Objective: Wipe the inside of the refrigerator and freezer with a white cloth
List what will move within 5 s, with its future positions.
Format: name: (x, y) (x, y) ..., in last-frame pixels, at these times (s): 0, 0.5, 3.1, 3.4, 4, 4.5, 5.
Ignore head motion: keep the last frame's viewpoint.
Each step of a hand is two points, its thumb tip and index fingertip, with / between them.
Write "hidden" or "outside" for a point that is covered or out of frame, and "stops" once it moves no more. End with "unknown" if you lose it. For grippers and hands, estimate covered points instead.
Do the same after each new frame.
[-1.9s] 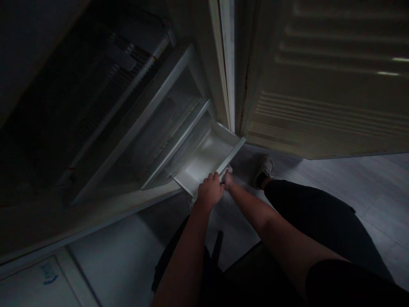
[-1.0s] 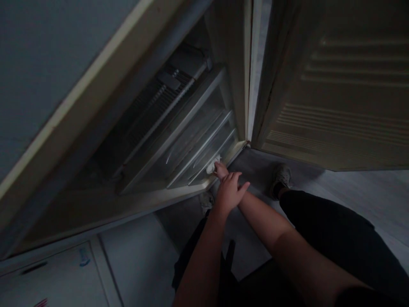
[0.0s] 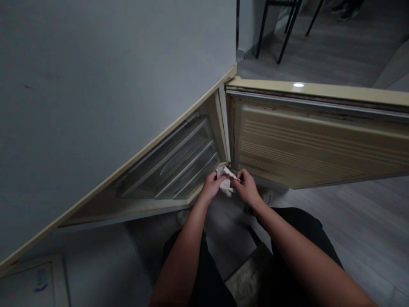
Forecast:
white cloth: (226, 180) (229, 177) (392, 138) (374, 144) (286, 131) (381, 142) (325, 140)
freezer door: (316, 136) (316, 136) (328, 129) (343, 128) (335, 129) (333, 128) (337, 125)
left hand: (228, 175)/(227, 173) (227, 172)/(226, 167) (314, 91)/(282, 92) (323, 89)/(287, 93) (323, 86)/(285, 90) stops
right hand: (233, 178)/(238, 180) (234, 170)/(232, 174) (344, 119)/(387, 109) (370, 123)/outside (252, 131)/(265, 116) (324, 133)/(382, 123) (307, 132)/(326, 129)

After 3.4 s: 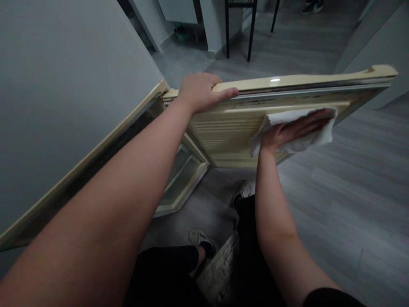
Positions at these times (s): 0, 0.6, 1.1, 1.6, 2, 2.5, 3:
white cloth: (295, 130) (233, 129) (307, 127) (268, 132) (238, 134) (286, 131) (237, 142)
freezer door: (262, 122) (258, 123) (257, 123) (259, 119) (260, 120) (253, 118) (255, 119)
right hand: (287, 114)/(318, 113) (201, 133)/(211, 118) (266, 125)/(305, 111) (252, 127)/(269, 122) (216, 140)/(220, 134) (287, 128)/(297, 135) (227, 138)/(251, 136)

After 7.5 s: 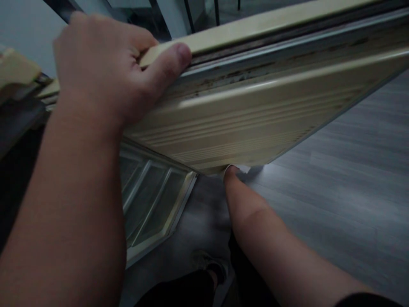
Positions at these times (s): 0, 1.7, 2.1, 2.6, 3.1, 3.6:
white cloth: hidden hidden hidden (204, 147) hidden outside
freezer door: hidden hidden (245, 110) (230, 117) (252, 170) (281, 210)

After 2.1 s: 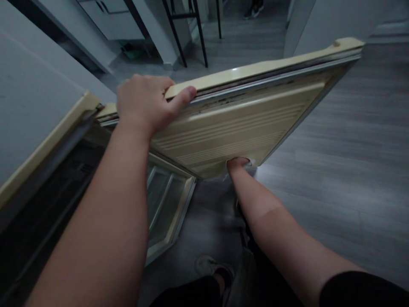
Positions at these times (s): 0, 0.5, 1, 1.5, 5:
white cloth: hidden (203, 149) (367, 80) (344, 122) outside
freezer door: (230, 119) (221, 125) (238, 158) (263, 192) outside
left hand: (195, 89)/(174, 95) (194, 84)/(175, 92) (186, 111)/(174, 94) outside outside

